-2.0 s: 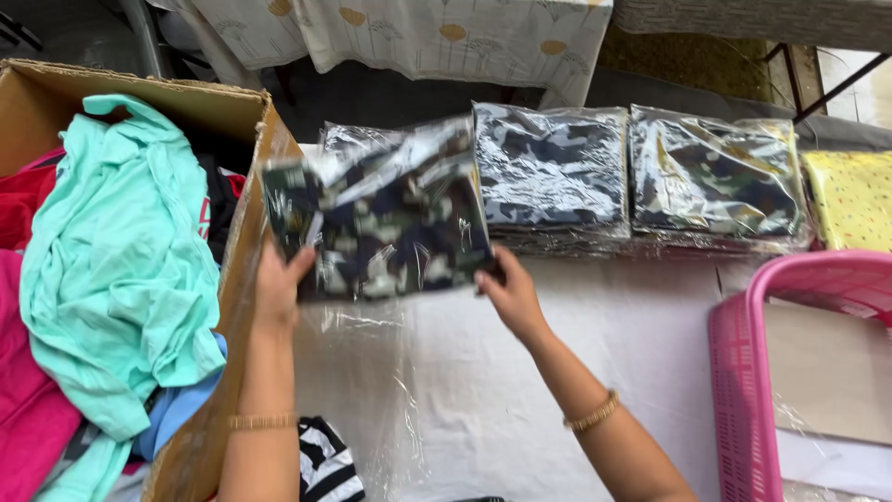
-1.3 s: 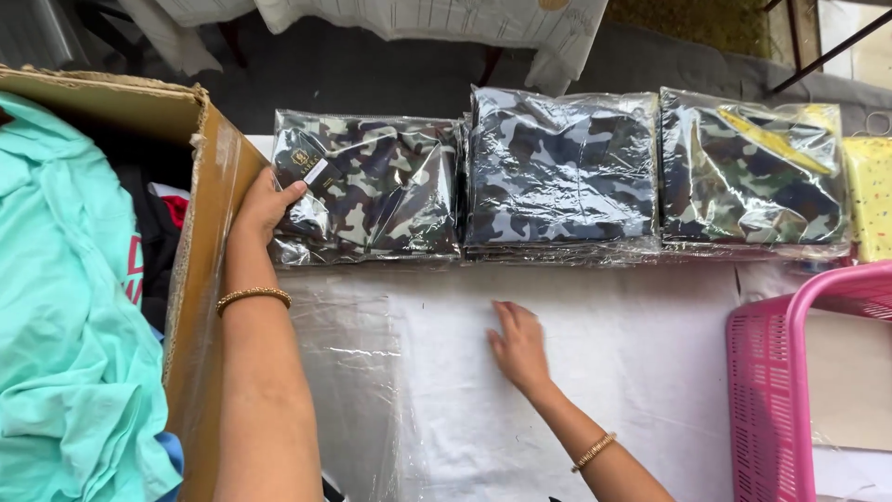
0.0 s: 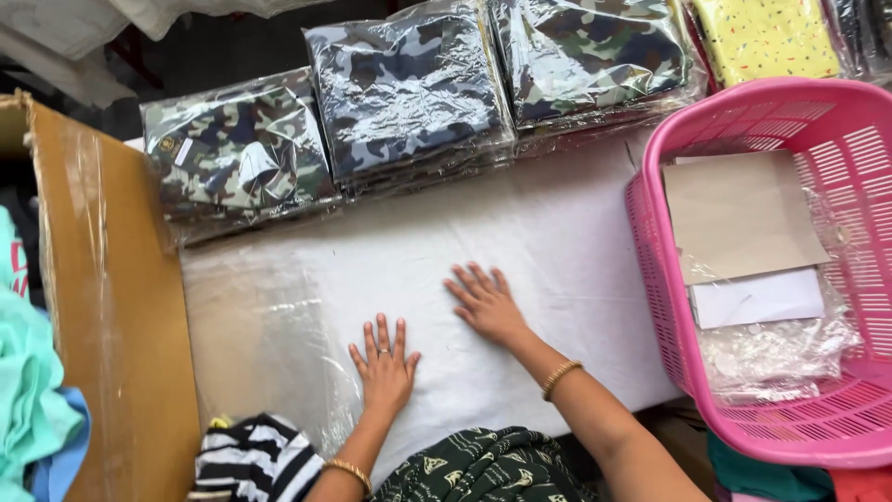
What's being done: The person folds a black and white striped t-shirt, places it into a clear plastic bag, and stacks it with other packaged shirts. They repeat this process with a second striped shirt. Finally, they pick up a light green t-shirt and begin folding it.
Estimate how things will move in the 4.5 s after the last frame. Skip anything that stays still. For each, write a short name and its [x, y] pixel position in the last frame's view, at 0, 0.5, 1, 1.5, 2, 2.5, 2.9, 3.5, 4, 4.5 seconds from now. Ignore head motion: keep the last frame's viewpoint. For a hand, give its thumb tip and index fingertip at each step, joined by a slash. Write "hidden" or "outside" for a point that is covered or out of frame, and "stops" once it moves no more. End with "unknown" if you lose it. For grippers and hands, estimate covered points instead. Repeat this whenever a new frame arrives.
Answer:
pink plastic basket: [774, 265] [779, 267] [807, 256] [796, 248] [781, 256] stops
black and white striped t-shirt: [254, 463] [254, 463] [254, 463] [254, 463] [254, 463] outside [373, 365] [530, 380] [666, 324] [558, 339]
left hand: [418, 353]/[400, 321] [409, 356]/[392, 324] [408, 370]/[395, 334] [407, 368]/[393, 332] [343, 395]/[315, 368] [208, 445]/[207, 437] [445, 381]/[432, 342] [440, 367]/[446, 355] [534, 268]/[528, 268] [501, 353]/[493, 318]
right hand: [456, 310]/[447, 279] [658, 321]/[688, 282] [730, 330]/[733, 304] [726, 323]/[733, 310] [487, 361]/[480, 323] [439, 369]/[427, 337] [457, 328]/[454, 311] [610, 277]/[602, 278] [790, 305]/[798, 296] [483, 424]/[466, 408]

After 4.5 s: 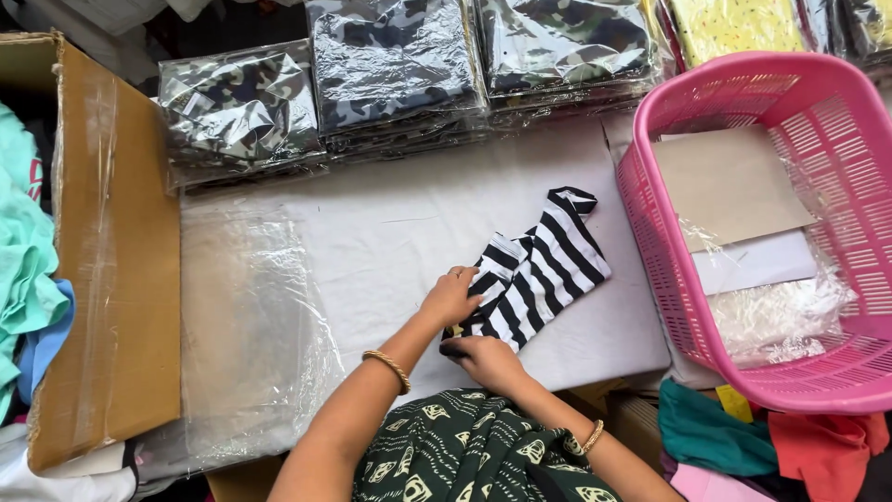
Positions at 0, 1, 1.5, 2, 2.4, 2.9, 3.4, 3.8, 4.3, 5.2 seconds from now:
black and white striped t-shirt: [532, 279] [518, 247] [437, 252] [429, 244] [433, 263] [435, 277] [439, 292] [441, 293] [442, 282] [429, 262]
left hand: [481, 299]/[476, 268] [436, 176]/[446, 164] [324, 216]/[316, 198] [367, 328]/[343, 318] [349, 353]/[328, 343] [409, 301]/[395, 270] [404, 243]/[392, 213] [367, 216]/[350, 190] [395, 302]/[384, 271] [331, 345]/[318, 339]
right hand: [459, 358]/[444, 344] [593, 244]/[594, 235] [388, 409]/[366, 382] [503, 282]/[521, 270] [529, 293]/[540, 285] [421, 294]/[418, 261] [418, 239]/[421, 204] [477, 195]/[485, 166] [502, 279]/[512, 247] [514, 294]/[513, 290]

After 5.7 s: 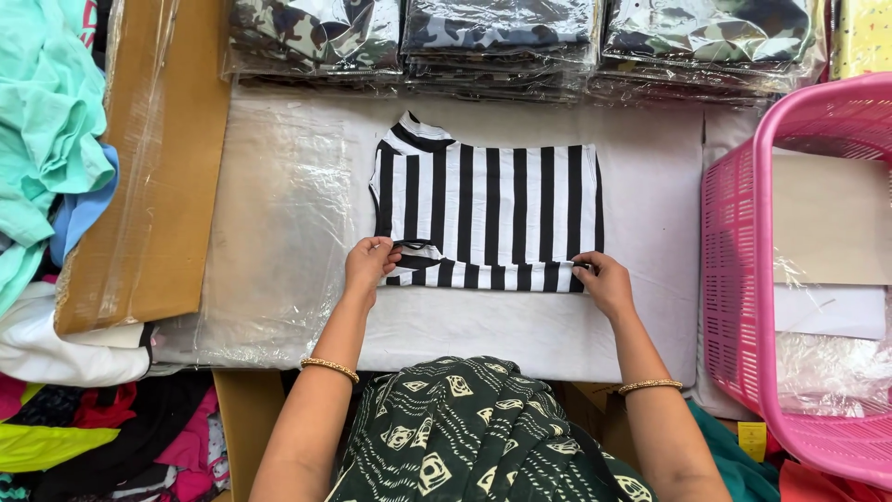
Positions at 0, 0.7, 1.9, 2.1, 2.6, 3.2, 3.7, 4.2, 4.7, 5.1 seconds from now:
black and white striped t-shirt: [488, 216] [496, 213] [491, 227] [488, 227] [488, 235] [476, 236] [421, 222] [405, 228] [412, 228] [419, 231]
left hand: [389, 239]/[390, 241] [429, 277]/[421, 240] [387, 228]/[400, 221] [403, 203]/[409, 194] [456, 211]/[448, 176] [565, 298]/[589, 297] [459, 281]/[460, 258] [393, 291]/[385, 270] [387, 259]/[353, 251] [376, 248]/[364, 237]
right hand: [575, 272]/[575, 263] [565, 275]/[584, 244] [594, 220]/[587, 213] [579, 213]/[573, 193] [579, 209]/[594, 183] [582, 196]/[591, 190] [456, 167]/[455, 155] [386, 180]/[378, 171] [391, 186]/[389, 171] [457, 199]/[459, 184]

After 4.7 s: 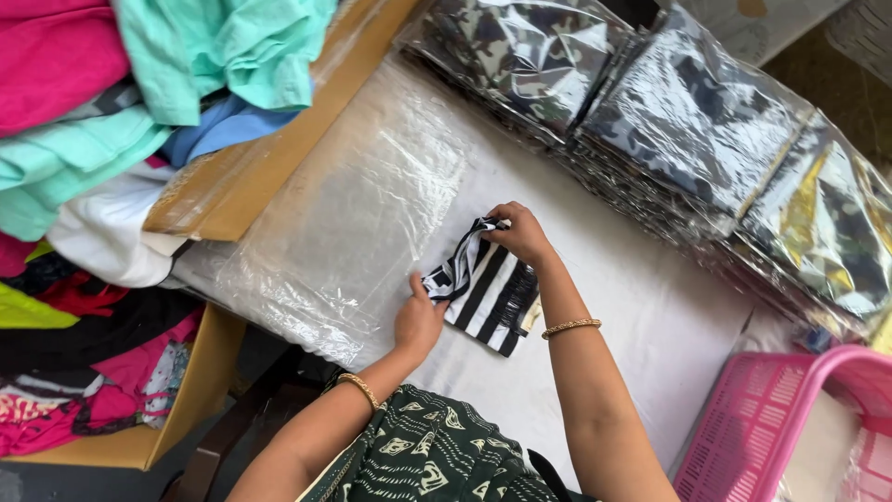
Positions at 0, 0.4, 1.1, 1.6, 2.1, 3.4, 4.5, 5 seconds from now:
black and white striped t-shirt: [485, 286] [512, 311] [589, 327] [566, 335] [558, 331] [557, 331] [563, 329] [559, 317]
left hand: [446, 302]/[415, 276] [460, 301]/[456, 287] [520, 341]/[537, 345] [514, 315]/[533, 301] [546, 256]/[536, 254] [557, 321]/[573, 284] [530, 333]/[535, 299] [516, 333]/[505, 318]
right hand: [486, 236]/[490, 220] [569, 304]/[578, 291] [613, 409]/[614, 392] [619, 389]/[629, 369] [614, 351]/[632, 338] [572, 322]/[597, 297] [608, 361]/[631, 350] [583, 357]/[595, 357]

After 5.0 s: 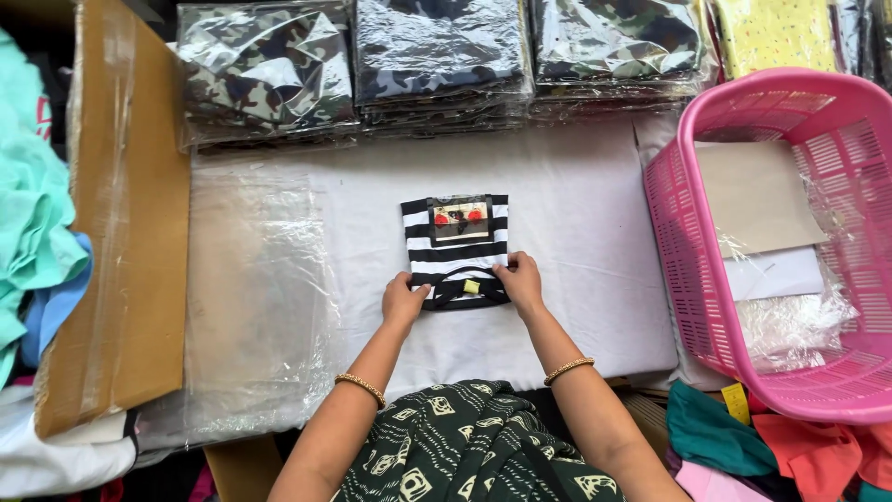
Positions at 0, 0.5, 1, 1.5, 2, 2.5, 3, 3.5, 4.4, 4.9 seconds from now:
clear plastic bag: hidden hidden [276, 278] [262, 279] [272, 268] [334, 270] [529, 211] [405, 258] [388, 247] [374, 251]
left hand: [428, 287]/[415, 283] [407, 285]/[391, 275] [254, 299]/[237, 284] [302, 315]/[312, 277] [222, 328]/[215, 281] [284, 310]/[289, 281] [309, 318]/[312, 289] [313, 278]/[314, 228] [415, 314]/[419, 278] [401, 309]/[408, 273]
right hand: [494, 266]/[506, 259] [499, 263]/[517, 249] [498, 264]/[517, 244] [504, 255]/[520, 240] [316, 287]/[325, 275] [334, 276]/[332, 278] [513, 262]/[509, 263] [410, 337]/[404, 339] [498, 254]/[522, 246] [496, 264]/[503, 258]

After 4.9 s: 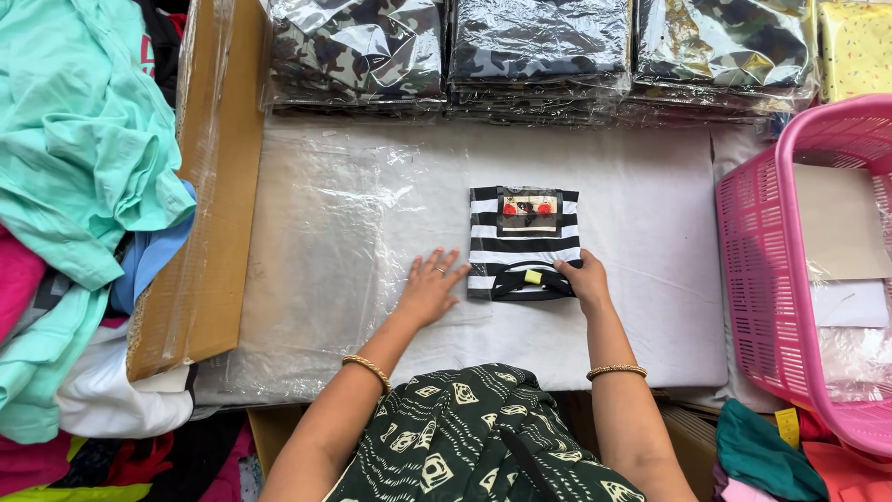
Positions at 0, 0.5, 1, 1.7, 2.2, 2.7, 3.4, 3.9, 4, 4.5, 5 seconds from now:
black and white striped t-shirt: [524, 243] [590, 264] [574, 244] [445, 239] [452, 243] [486, 244] [503, 243] [583, 260] [534, 260] [504, 255] [534, 264]
clear plastic bag: [432, 237] [448, 241] [448, 251] [448, 251] [451, 254] [488, 237] [509, 236] stops
left hand: [457, 297]/[467, 263] [521, 293]/[521, 271] [542, 248]/[533, 246] [413, 272]/[393, 243] [417, 276]/[400, 245] [453, 278]/[436, 243] [477, 280]/[478, 260] [529, 296]/[537, 285] [494, 292]/[506, 288] [460, 304]/[465, 299] [441, 283]/[442, 273]
right hand: [554, 263]/[560, 258] [628, 286]/[627, 284] [585, 239]/[587, 228] [487, 261]/[506, 250] [484, 265]/[506, 254] [511, 259]/[526, 247] [529, 293]/[525, 256] [562, 208]/[553, 203] [509, 212]/[488, 200] [470, 280]/[480, 266] [652, 287]/[652, 281]

